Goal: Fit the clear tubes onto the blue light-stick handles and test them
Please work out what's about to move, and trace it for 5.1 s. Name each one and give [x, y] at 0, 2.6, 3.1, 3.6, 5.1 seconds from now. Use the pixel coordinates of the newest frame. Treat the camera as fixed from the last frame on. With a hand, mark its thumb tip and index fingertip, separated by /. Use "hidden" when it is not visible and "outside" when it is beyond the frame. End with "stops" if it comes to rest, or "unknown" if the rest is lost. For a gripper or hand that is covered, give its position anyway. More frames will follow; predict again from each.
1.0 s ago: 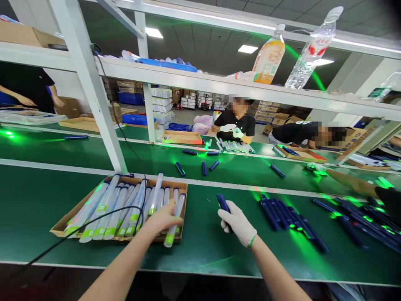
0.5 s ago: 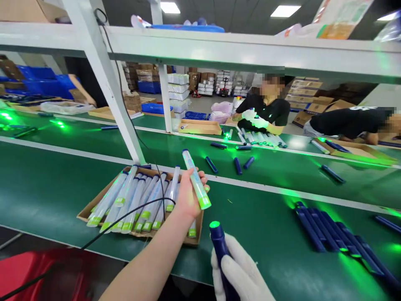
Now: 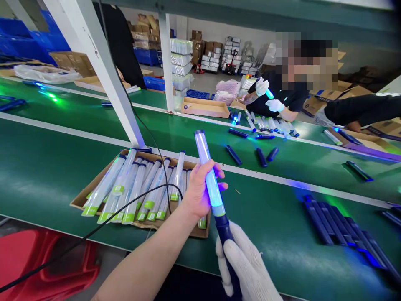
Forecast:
clear tube with green label: [209, 173] [241, 132] stops
blue light-stick handle: [227, 247] [249, 149] stops
blue light-stick handle: [317, 221] hidden [300, 204] [228, 232] [220, 240]
right hand: [224, 235]/[213, 237] [284, 160]/[291, 160] [295, 208]/[300, 210] [224, 245]/[218, 231] [215, 266]/[212, 247]

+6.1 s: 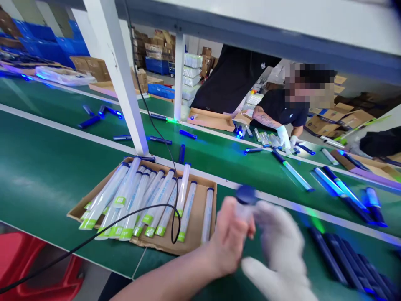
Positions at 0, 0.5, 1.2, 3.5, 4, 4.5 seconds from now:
clear tube with green label: [244, 209] [347, 189] stops
blue light-stick handle: [328, 250] outside stops
clear tube with green label: [207, 216] [205, 200] [209, 183] [299, 250] [232, 148] [233, 153]
blue light-stick handle: hidden hidden [249, 260] hidden [230, 165] [233, 170]
clear tube with green label: [187, 211] [187, 211] [187, 211] [187, 211] [189, 195] [209, 190]
left hand: [237, 213]/[252, 218] [203, 224]/[206, 203] [207, 161]/[207, 167] [278, 251]/[277, 235] [187, 207]/[190, 200] [210, 176]/[207, 176]
right hand: [237, 253]/[248, 215] [214, 156]/[218, 153] [249, 245]/[230, 234] unknown

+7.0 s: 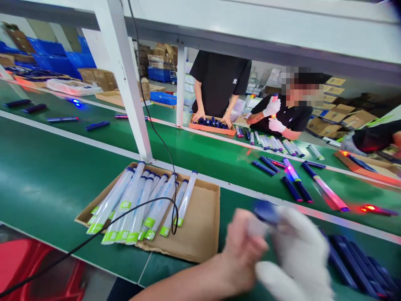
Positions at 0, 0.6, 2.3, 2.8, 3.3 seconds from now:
clear tube with green label: [260, 222] [284, 188] stops
clear tube with green label: [186, 199] [194, 192] [227, 209] [236, 210] [246, 212]
left hand: [260, 238]/[258, 230] [200, 188]/[194, 180] [230, 181]/[224, 190] unknown

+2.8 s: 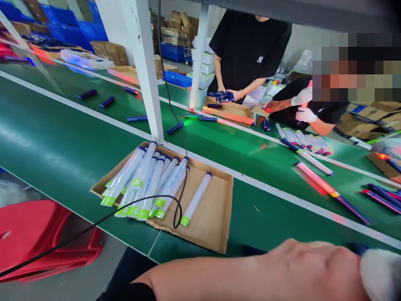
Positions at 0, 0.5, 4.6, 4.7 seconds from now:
clear tube with green label: [260, 197] [284, 205] hidden hidden
clear tube with green label: [196, 199] [196, 199] [293, 224] [267, 200]
right hand: [240, 227]/[236, 215] [266, 245]/[279, 216] unknown

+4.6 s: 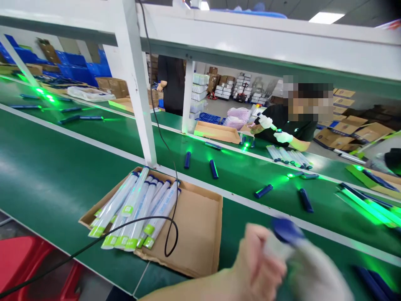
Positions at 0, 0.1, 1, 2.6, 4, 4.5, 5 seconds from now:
clear tube with green label: [279, 244] [253, 220] [259, 173] [259, 173] hidden hidden hidden
blue light-stick handle: hidden [258, 273] [277, 196] [277, 196] hidden hidden hidden
clear tube with green label: hidden hidden [169, 194] [233, 244] [260, 247] [256, 161] [304, 185]
blue light-stick handle: hidden hidden [245, 205] hidden hidden [264, 181] [324, 214]
clear tube with green label: hidden hidden hidden hidden [191, 233] [198, 204] [245, 244]
left hand: [289, 271]/[284, 251] [249, 218]/[250, 211] [184, 186]/[183, 185] [227, 192]/[218, 200] [283, 260]/[268, 238] [195, 216]/[196, 209] [239, 215]/[236, 208]

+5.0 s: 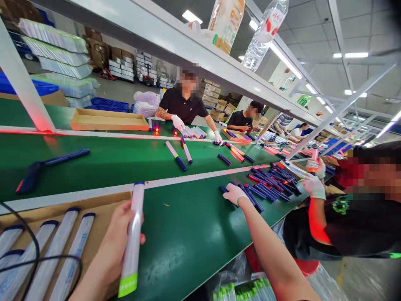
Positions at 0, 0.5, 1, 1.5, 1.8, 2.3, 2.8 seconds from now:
clear tube with green label: [133, 238] [139, 245] [101, 238] [68, 249] [78, 245] [87, 246] [82, 247]
blue light-stick handle: [226, 191] [203, 234] [166, 279] [153, 284] [149, 292] [148, 292] [158, 276]
left hand: [137, 211]/[138, 204] [151, 214]/[145, 216] [103, 203]/[106, 209] [85, 199]/[94, 209] [78, 209]/[97, 207] [82, 207]/[99, 209] [71, 221]/[85, 223]
right hand: [221, 189]/[223, 188] [209, 239]/[209, 228] outside/[163, 273] [142, 300]/[148, 262] outside/[144, 277] outside/[137, 299] [152, 280]/[149, 250]

